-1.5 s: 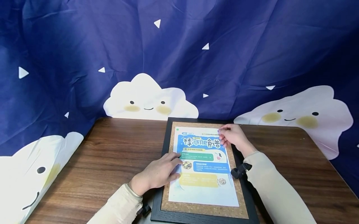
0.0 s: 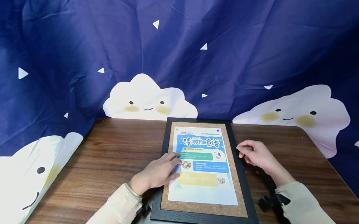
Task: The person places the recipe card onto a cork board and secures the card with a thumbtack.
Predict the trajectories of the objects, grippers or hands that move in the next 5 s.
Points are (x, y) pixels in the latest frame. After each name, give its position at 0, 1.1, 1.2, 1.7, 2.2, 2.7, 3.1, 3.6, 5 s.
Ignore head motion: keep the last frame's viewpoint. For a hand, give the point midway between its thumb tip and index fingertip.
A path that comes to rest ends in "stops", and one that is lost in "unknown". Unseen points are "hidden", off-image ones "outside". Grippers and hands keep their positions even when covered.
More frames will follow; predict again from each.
dark blue thumbtack: hidden hidden hidden hidden hidden (244, 160) (243, 161) (244, 163) (238, 164)
right hand: (241, 148) (246, 164) (247, 165) (247, 167) (248, 165) (248, 160) (248, 162) (249, 164) (242, 166)

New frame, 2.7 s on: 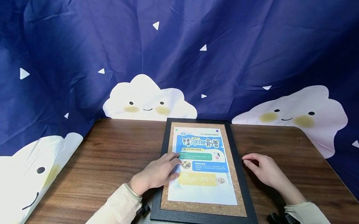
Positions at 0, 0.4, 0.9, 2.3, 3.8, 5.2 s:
dark blue thumbtack: (243, 161) (242, 161) (243, 163) (237, 163) (216, 172) (194, 178)
right hand: (247, 160) (247, 162) (248, 164) (241, 166) (222, 172) (199, 180)

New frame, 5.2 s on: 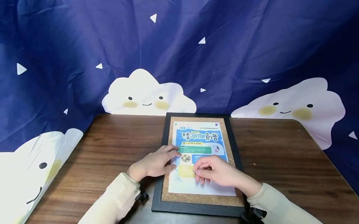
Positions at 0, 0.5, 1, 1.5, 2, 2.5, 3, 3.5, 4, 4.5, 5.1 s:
dark blue thumbtack: (194, 172) (188, 173) (182, 178) (177, 183) (173, 185) stops
right hand: (199, 173) (193, 174) (186, 179) (181, 185) (178, 187) (176, 186) (176, 184) (179, 184) (195, 181) (201, 179) (213, 175)

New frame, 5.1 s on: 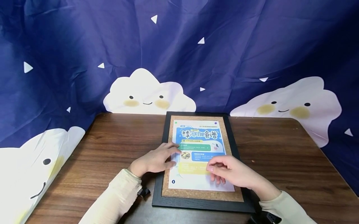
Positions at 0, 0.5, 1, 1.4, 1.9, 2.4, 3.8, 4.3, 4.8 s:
right hand: (212, 171) (223, 168) (230, 166) (235, 163) (241, 161) (249, 157) (261, 155) (256, 161) (256, 162)

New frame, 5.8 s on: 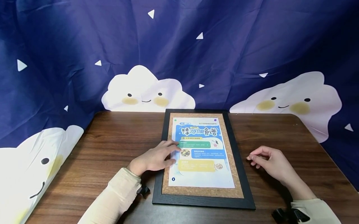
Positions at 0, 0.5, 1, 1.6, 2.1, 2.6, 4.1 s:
reddish-brown thumbtack: (248, 157) (245, 158) (242, 159) (238, 161) (235, 166) (233, 174) (228, 181)
right hand: (253, 157) (249, 158) (246, 159) (243, 162) (240, 167) (238, 175) (233, 183)

